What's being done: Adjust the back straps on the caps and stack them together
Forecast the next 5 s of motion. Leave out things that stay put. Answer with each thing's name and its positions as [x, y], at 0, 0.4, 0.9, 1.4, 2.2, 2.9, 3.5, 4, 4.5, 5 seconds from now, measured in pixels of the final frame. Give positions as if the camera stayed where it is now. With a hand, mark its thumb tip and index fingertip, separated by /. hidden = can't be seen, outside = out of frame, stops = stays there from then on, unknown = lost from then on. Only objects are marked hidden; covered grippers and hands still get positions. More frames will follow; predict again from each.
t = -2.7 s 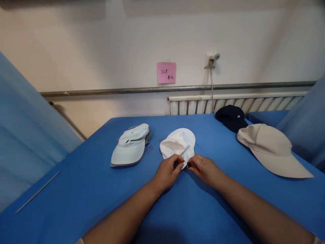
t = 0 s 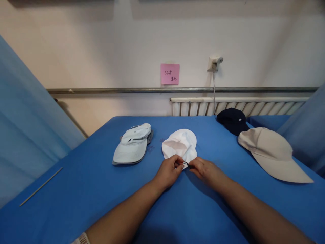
left hand: [184, 166]/[184, 164] [189, 166]/[185, 163] [189, 167]/[185, 163] [189, 166]/[187, 164] [187, 167]/[187, 165] [188, 168]/[186, 167] [183, 162]/[182, 160] [186, 165]/[188, 161] [185, 165]/[184, 159] [185, 165]/[185, 156]
right hand: [193, 171]/[189, 169] [193, 169]/[191, 168] [193, 169]/[191, 168] [192, 169]/[189, 169] [193, 168]/[189, 163] [194, 161]/[195, 161] [191, 159]/[191, 163] [194, 160]/[194, 158] [194, 159]/[196, 160] [193, 160]/[197, 157]

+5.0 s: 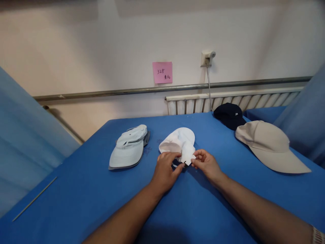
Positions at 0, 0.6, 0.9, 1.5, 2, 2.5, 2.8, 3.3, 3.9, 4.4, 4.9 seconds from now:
white CK baseball cap: [178, 144] [178, 145] [179, 144] [180, 144] [180, 144] [181, 145] [181, 145] [181, 144] [183, 146] [182, 145] [185, 148]
left hand: [183, 165]/[182, 156] [187, 167]/[185, 161] [188, 168]/[185, 160] [189, 167]/[186, 160] [189, 166]/[185, 160] [190, 166]/[185, 161] [189, 166]/[185, 162] [188, 166]/[184, 162] [176, 158]/[176, 155] [182, 162]/[179, 157] [174, 159]/[174, 158]
right hand: [190, 159]/[195, 156] [190, 157]/[193, 159] [191, 156]/[193, 159] [191, 156]/[193, 158] [191, 155]/[194, 155] [191, 156]/[193, 155] [193, 153]/[193, 155] [193, 154]/[192, 156] [199, 156]/[197, 153] [190, 154]/[193, 155] [204, 151]/[204, 152]

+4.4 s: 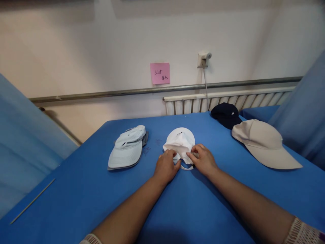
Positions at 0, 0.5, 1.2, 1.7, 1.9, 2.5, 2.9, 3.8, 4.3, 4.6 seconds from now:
white CK baseball cap: [180, 145] [183, 148] [182, 149] [182, 153] [181, 155] [180, 155] [181, 156] [180, 154] [180, 154] [178, 153]
left hand: [180, 162]/[177, 156] [172, 158]/[172, 158] [172, 163]/[173, 159] [170, 158]/[168, 158] [164, 151]/[163, 148] [172, 160]/[166, 156] [175, 164]/[173, 157] [163, 155]/[161, 152] [164, 155]/[165, 156] [162, 150]/[161, 152]
right hand: [188, 153]/[191, 154] [201, 150]/[201, 151] [198, 150]/[197, 150] [198, 153]/[197, 153] [196, 155]/[196, 156] stops

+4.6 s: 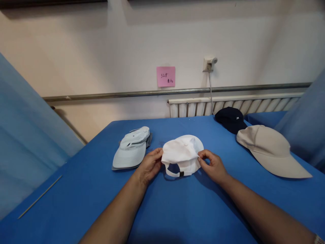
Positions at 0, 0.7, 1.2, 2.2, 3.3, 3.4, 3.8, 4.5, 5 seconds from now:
white CK baseball cap: [182, 155] [182, 172] [182, 172] [188, 179] [186, 181] [186, 181] [185, 179] [182, 170] [181, 169]
left hand: [166, 152]/[166, 153] [167, 154]/[163, 156] [167, 154]/[164, 156] [180, 168]/[186, 166] [184, 169]/[186, 166] [182, 169]/[184, 166] [175, 166]/[179, 163] [165, 160]/[166, 160] [163, 170]/[166, 168]
right hand: [200, 160]/[200, 161] [200, 174]/[198, 169] [196, 165]/[194, 159] [199, 160]/[197, 164] [190, 169]/[186, 166] [190, 169]/[187, 167] [194, 171]/[194, 172] [196, 162]/[193, 157] [195, 162]/[193, 162]

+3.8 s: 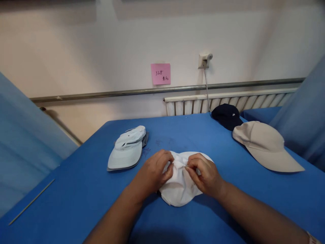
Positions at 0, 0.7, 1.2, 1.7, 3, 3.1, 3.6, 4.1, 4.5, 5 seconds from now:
white CK baseball cap: [181, 178] [178, 169] [177, 168] [181, 174] [187, 181] [186, 185] [181, 188] [182, 189] [181, 188] [181, 186]
left hand: [171, 165]/[175, 163] [160, 160]/[161, 160] [159, 170]/[162, 168] [158, 154]/[159, 153] [164, 153]/[163, 158] [165, 153]/[163, 157] [167, 154]/[165, 158] [167, 153]/[165, 158] [167, 154]/[165, 158] [165, 152]/[163, 156]
right hand: [190, 170]/[190, 171] [192, 160]/[189, 155] [191, 161]/[189, 160] [192, 171]/[192, 172] [196, 152]/[193, 154] [196, 155]/[193, 156] [193, 153]/[193, 151] [193, 151]/[194, 152] [190, 156]/[196, 161] [193, 150]/[194, 156]

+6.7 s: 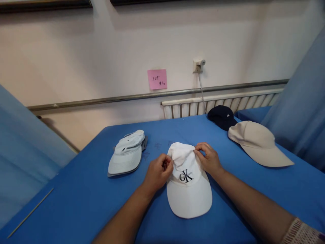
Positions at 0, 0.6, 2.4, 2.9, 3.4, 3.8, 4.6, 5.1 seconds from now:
white CK baseball cap: [187, 177] [189, 176] hidden [198, 120] stops
light blue baseball cap: [127, 152] [127, 152] [127, 152] [127, 152] [127, 152] [124, 149] [162, 138] [176, 155]
left hand: [173, 162]/[171, 166] [175, 161]/[174, 164] [172, 160]/[171, 163] [172, 159]/[171, 163] [173, 162]/[173, 163] [139, 149]/[136, 146] [142, 151]/[145, 146] [155, 149]/[160, 147]
right hand: [197, 151]/[195, 152] [224, 211]/[218, 210] unknown

